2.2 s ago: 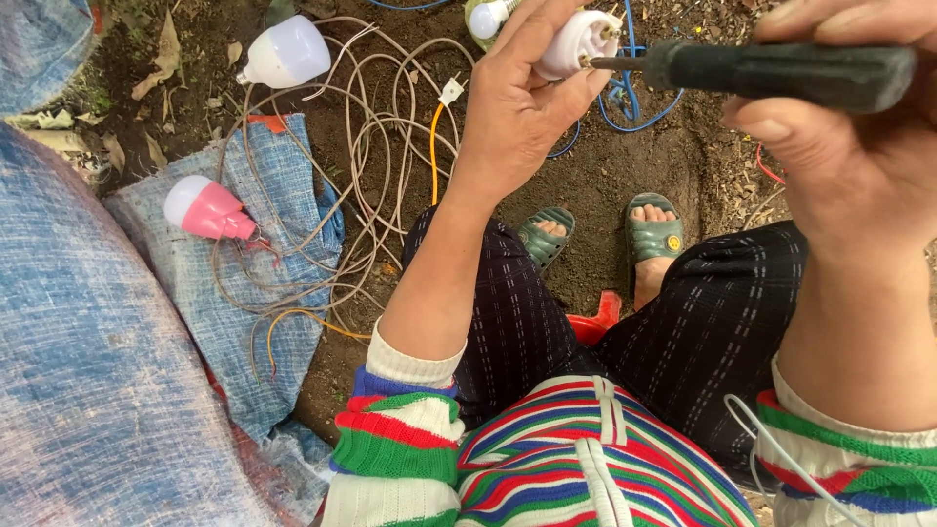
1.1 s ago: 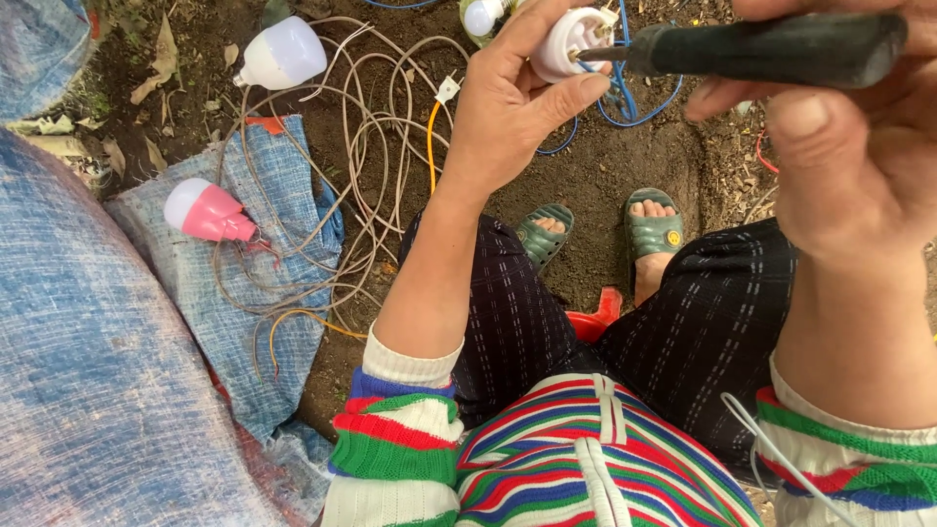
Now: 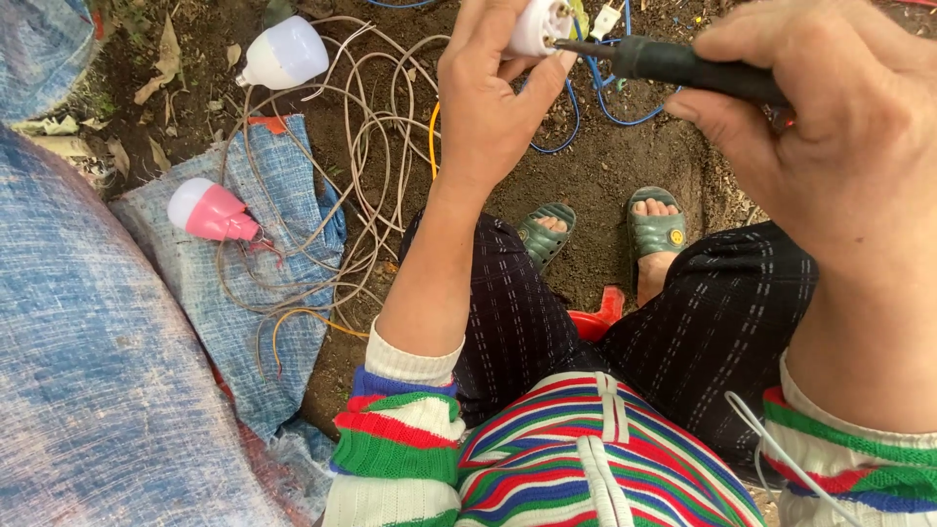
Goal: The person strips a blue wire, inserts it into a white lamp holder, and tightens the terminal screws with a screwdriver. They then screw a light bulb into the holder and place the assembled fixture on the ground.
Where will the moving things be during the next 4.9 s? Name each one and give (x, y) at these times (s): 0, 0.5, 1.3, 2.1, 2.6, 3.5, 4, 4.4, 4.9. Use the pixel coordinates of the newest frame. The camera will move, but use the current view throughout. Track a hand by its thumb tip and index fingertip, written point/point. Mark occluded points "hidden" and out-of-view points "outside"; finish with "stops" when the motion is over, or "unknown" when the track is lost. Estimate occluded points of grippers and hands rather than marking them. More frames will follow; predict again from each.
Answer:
white lamp holder body: (540, 25) (529, 26) (516, 28) (515, 33) (503, 37) (514, 47) (516, 42) (524, 47) (528, 54)
black-handled screwdriver: (685, 66) (656, 70) (628, 82) (611, 106) (596, 137) (605, 112) (665, 37) (655, 36) (642, 51)
blue wire with white plug: (600, 88) (595, 88) (592, 90) (565, 101) (578, 73) (564, 99) (579, 96) (575, 98) (587, 112)
left hand: (566, 54)/outside (552, 55)/outside (537, 55)/outside (535, 64)/outside (516, 66)/outside (531, 72)/(518, 12) (560, 63)/(516, 4) (570, 72)/(541, 15) (562, 81)/(534, 16)
right hand: (666, 77)/(717, 45) (653, 74)/(688, 46) (640, 104)/(641, 61) (601, 123)/(570, 80) (591, 127)/(549, 122) (592, 137)/(579, 84) (596, 38)/(607, 44) (579, 34)/(596, 50) (573, 56)/(597, 85)

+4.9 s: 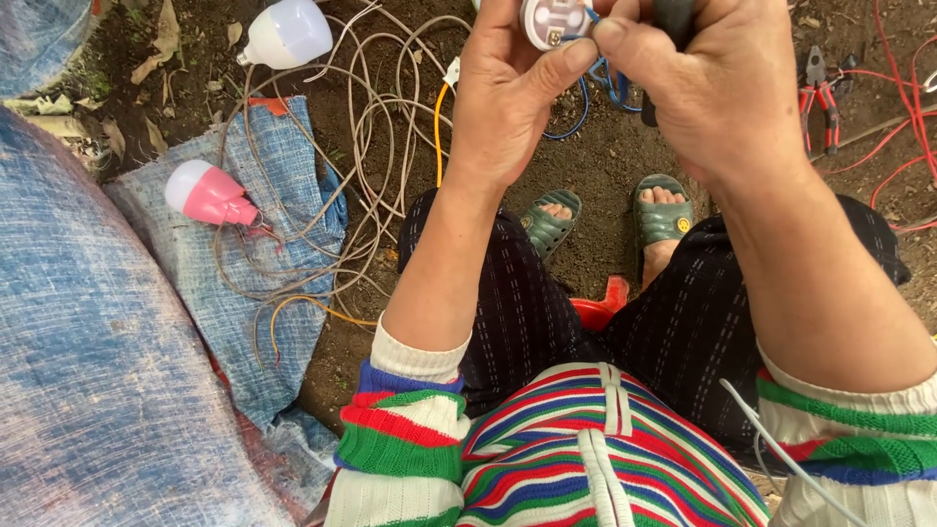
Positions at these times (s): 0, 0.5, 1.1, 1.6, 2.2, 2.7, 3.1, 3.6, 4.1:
white lamp holder body: (553, 21) (567, 25) (571, 33) (569, 40) (567, 36) (564, 42) (524, 29) (532, 32) (535, 34)
black-handled screwdriver: (672, 21) (669, 24) (673, 26) (668, 28) (643, 37) (678, 27) (693, 27) (709, 27) (699, 30)
blue wire with white plug: (612, 85) (624, 98) (633, 102) (607, 92) (598, 104) (623, 89) (605, 69) (597, 71) (596, 71)
left hand: (588, 50)/outside (595, 60)/outside (605, 77)/(595, 10) (602, 81)/(594, 17) (604, 68)/(587, 6) (602, 67)/(587, 41) (576, 28)/(543, 23) (576, 29)/(543, 38) (576, 28)/(549, 34)
right hand: (598, 27)/(624, 56) (610, 32)/(629, 69) (617, 36)/(612, 60) (621, 40)/(629, 72) (616, 32)/(653, 43) (616, 27)/(637, 48) unknown

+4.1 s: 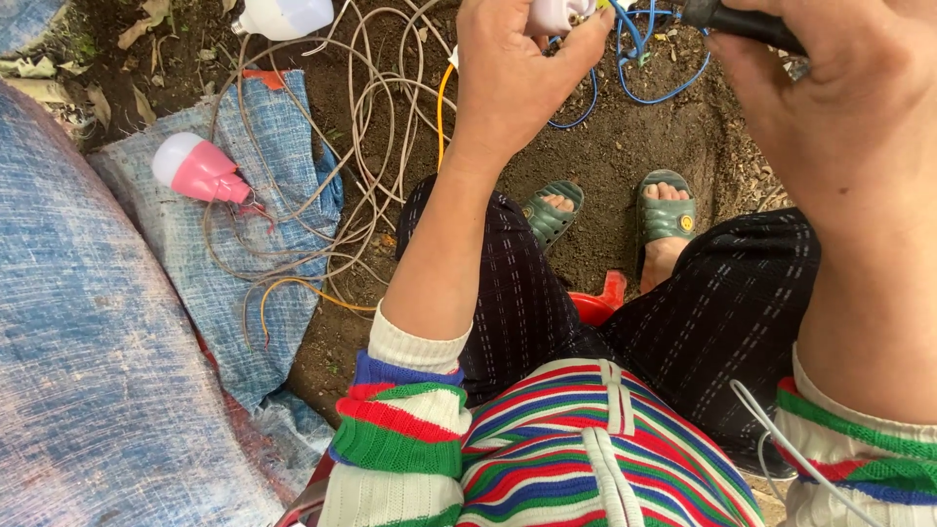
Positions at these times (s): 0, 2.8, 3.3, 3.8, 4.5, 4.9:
white lamp holder body: (559, 15) (542, 22) (536, 22) (546, 29) stops
black-handled screwdriver: (732, 21) hidden hidden (693, 28) (690, 30) (678, 21)
left hand: (604, 10)/(575, 15) (578, 28)/(546, 32) (572, 25)/(543, 33) (577, 42)/(548, 46) stops

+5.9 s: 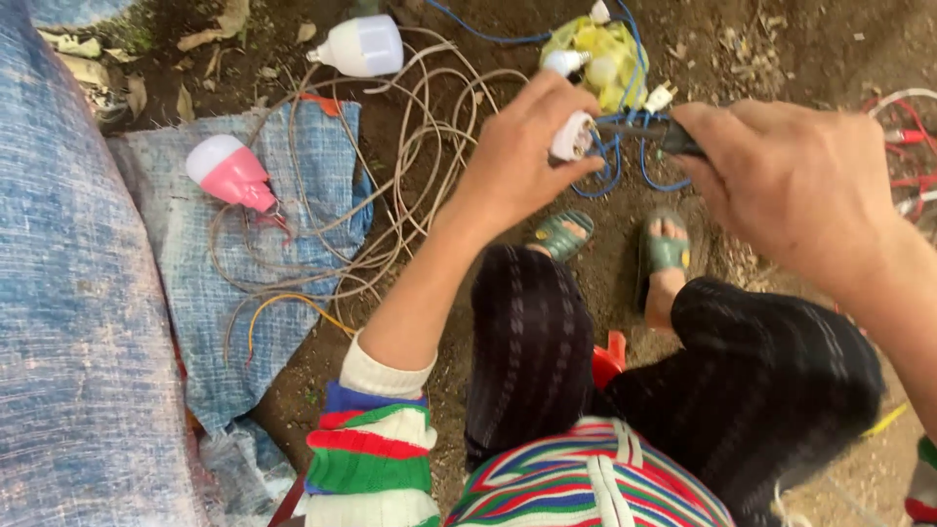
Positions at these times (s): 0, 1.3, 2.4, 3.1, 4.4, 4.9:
white lamp holder body: (572, 136) (572, 164) (564, 169) (533, 144) stops
black-handled screwdriver: (675, 136) (630, 99) (681, 70) stops
blue wire with white plug: (622, 146) (634, 111) (625, 155) (556, 211) (634, 76) (606, 106)
white lamp holder cap: hidden hidden hidden (521, 84) hidden (580, 50)
left hand: (600, 161)/(597, 117) (591, 161)/(586, 123) (595, 169)/(591, 145) (503, 79)/(515, 97) (548, 60)/(545, 33) (550, 7)/(544, 60)
right hand: (677, 155)/(692, 114) (641, 158)/(634, 119) (637, 159)/(646, 159) (568, 229)/(553, 221) (563, 30)/(549, 37) (557, 50)/(553, 56)

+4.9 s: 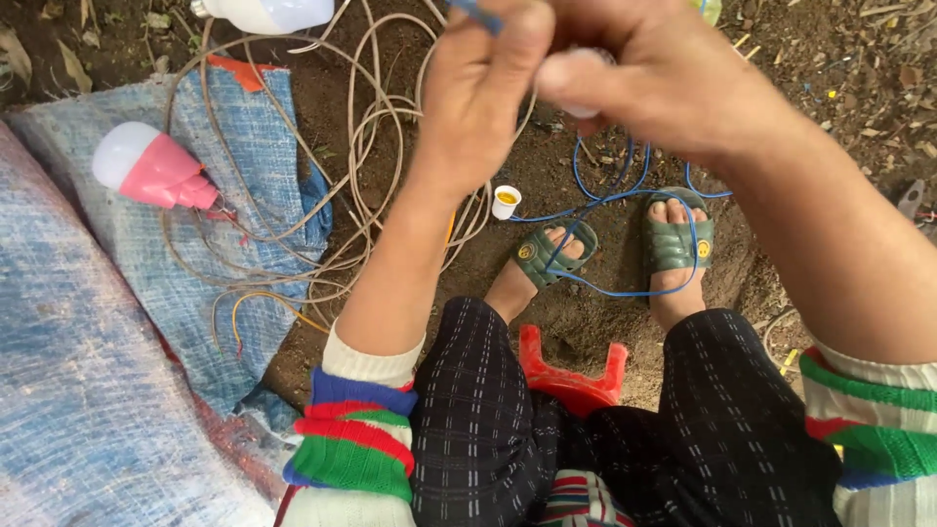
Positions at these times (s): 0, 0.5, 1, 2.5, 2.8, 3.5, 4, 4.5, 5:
white lamp holder body: (505, 202) (505, 202) (505, 202) (612, 190) (621, 202) (632, 218) (629, 214) (629, 212) (630, 220)
blue wire with white plug: (615, 195) (590, 97) (565, 158) (701, 72) (702, 86) (711, 94) (714, 94) (722, 99) (742, 107)
white lamp holder cap: (581, 82) (792, 69) (608, 180) (659, 137) (649, 161) (656, 174) (656, 173) (658, 181) (664, 200)
left hand: (520, 24)/(523, 81) (80, 179)/(107, 104) (542, 116)/(579, 119) (626, 217)/(632, 176) (628, 213)/(642, 194) (624, 206)/(656, 203) (628, 215)/(656, 182) (631, 228)/(655, 191) (641, 246)/(661, 196)
right hand: (538, 92)/(536, 82) (714, 106)/(717, 98) (570, 213)/(598, 194) (675, 135)/(639, 107) (663, 176)/(627, 136) (666, 198)/(633, 154) (660, 208)/(637, 160) (661, 225)/(617, 157) (668, 235)/(639, 191)

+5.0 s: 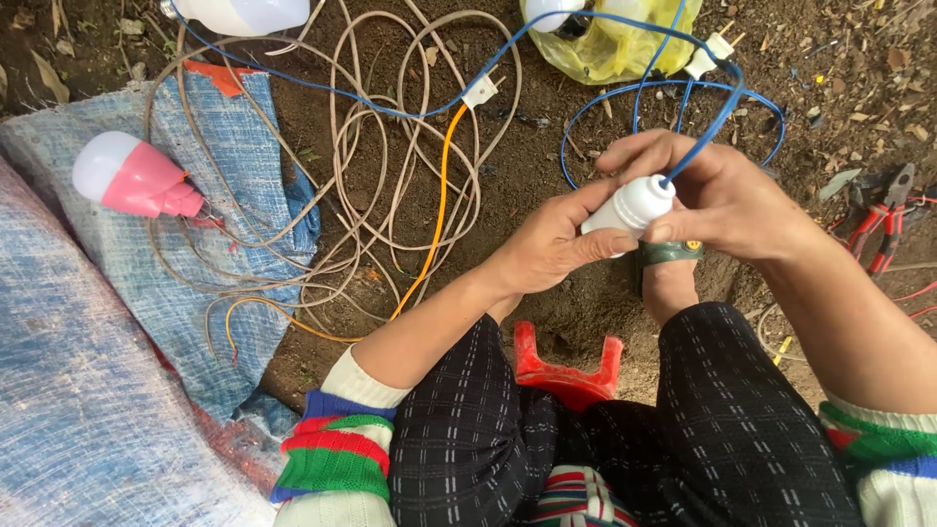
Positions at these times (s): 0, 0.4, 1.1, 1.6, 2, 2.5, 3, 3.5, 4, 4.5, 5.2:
white lamp holder body: (616, 217) (606, 213) (615, 227) (610, 216) (609, 210) (566, 163) (336, 155) (358, 160) stops
blue wire with white plug: (726, 97) (687, 79) (671, 88) (670, 86) (660, 85) (677, 125) (644, 89) (640, 90) (671, 107) (565, 184) (484, 127)
white lamp holder cap: (647, 198) (633, 189) (634, 195) (632, 194) (632, 191) (585, 156) (332, 141) (349, 145) stops
orange wire with white plug: (441, 222) (441, 222) (441, 222) (441, 222) (441, 222) (441, 222) (441, 222) (447, 200) (445, 89) (449, 28) (449, 28)
left hand: (628, 243)/(648, 190) (638, 238)/(631, 186) (627, 236)/(641, 230) (634, 248)/(643, 215) (647, 240)/(637, 196) (590, 184)/(574, 146) (355, 151)/(302, 163) (472, 153)/(479, 142) (499, 144)/(482, 102) (477, 115)/(497, 109) (42, 268)/(48, 254)
right hand: (654, 231)/(624, 187) (635, 211)/(611, 179) (651, 221)/(604, 181) (645, 224)/(611, 176) (637, 216)/(608, 188) (658, 175)/(639, 147) (673, 153)/(650, 119) (731, 100)/(722, 77) (651, 142)/(659, 123) (577, 210)/(581, 209) (648, 168)/(649, 176)

